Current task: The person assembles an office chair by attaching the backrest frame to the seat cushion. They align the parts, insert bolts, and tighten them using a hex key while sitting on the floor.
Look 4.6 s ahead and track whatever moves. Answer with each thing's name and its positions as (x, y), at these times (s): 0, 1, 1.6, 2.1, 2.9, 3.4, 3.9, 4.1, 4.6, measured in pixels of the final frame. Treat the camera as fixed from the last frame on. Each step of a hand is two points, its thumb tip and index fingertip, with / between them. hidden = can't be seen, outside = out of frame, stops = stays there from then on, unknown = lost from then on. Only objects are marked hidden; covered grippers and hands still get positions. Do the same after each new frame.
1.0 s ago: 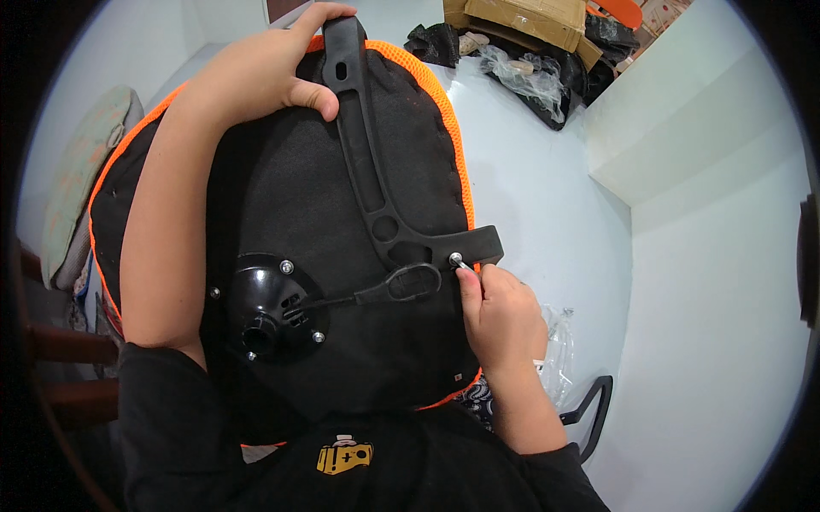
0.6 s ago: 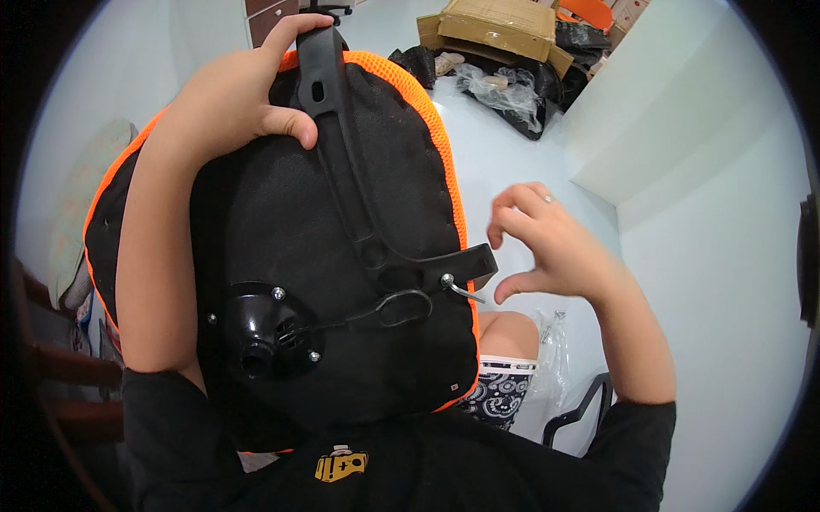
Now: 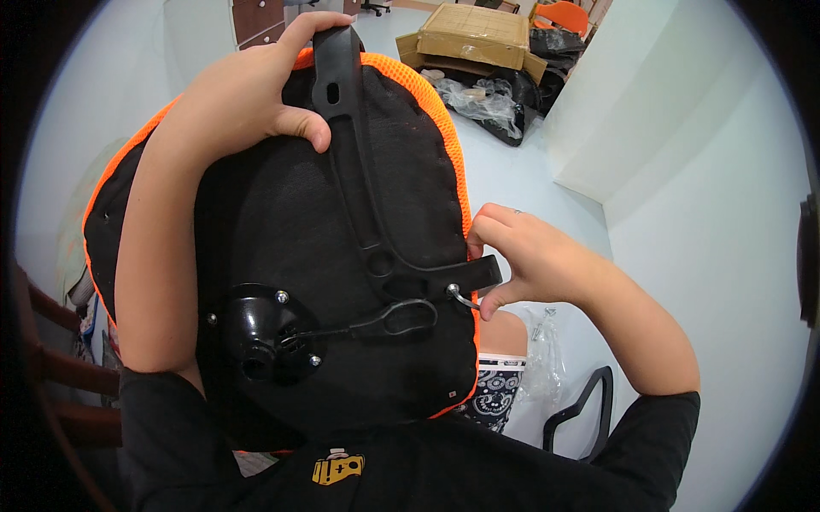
black seat cushion with orange trim: (284, 253) (289, 256) (282, 257) (282, 262) (282, 261) (287, 267) (291, 289) (294, 280) (308, 270)
black plastic armrest frame: (366, 224) (361, 232) (356, 223) (357, 227) (357, 225) (361, 222) (412, 229) (405, 229) (396, 235)
silver hex key: (465, 301) (442, 295) (440, 298) (431, 309) (421, 302) (422, 277) (440, 281) (447, 282) (464, 286)
left hand: (322, 164)/(332, 19) (331, 193)/(332, 97) (321, 177)/(330, 79) (319, 182)/(324, 75) (334, 171)/(320, 65) (336, 175)/(320, 57) (384, 167)/(379, 49) (371, 171)/(373, 58) (365, 188)/(370, 75)
right hand: (486, 314)/(480, 254) (465, 306)/(398, 246) (446, 334)/(407, 273) (422, 336)/(410, 268) (413, 288)/(417, 258) (401, 274)/(425, 245) (454, 266)/(480, 237) (444, 277)/(471, 249) (458, 293)/(466, 288)

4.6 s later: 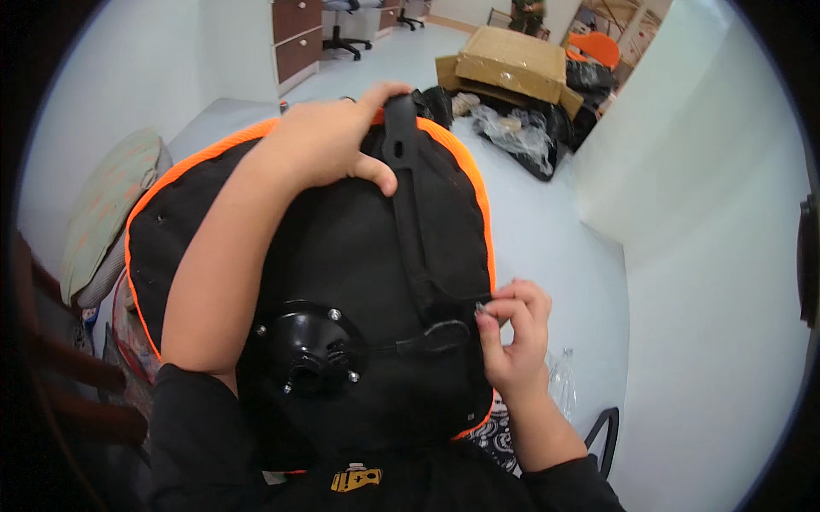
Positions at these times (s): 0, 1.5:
black seat cushion with orange trim: (320, 284) (296, 327)
black plastic armrest frame: (415, 253) (326, 265)
left hand: (386, 203)/(397, 88) (299, 124)/(296, 119)
right hand: (475, 317)/(483, 312) (535, 385)/(540, 385)

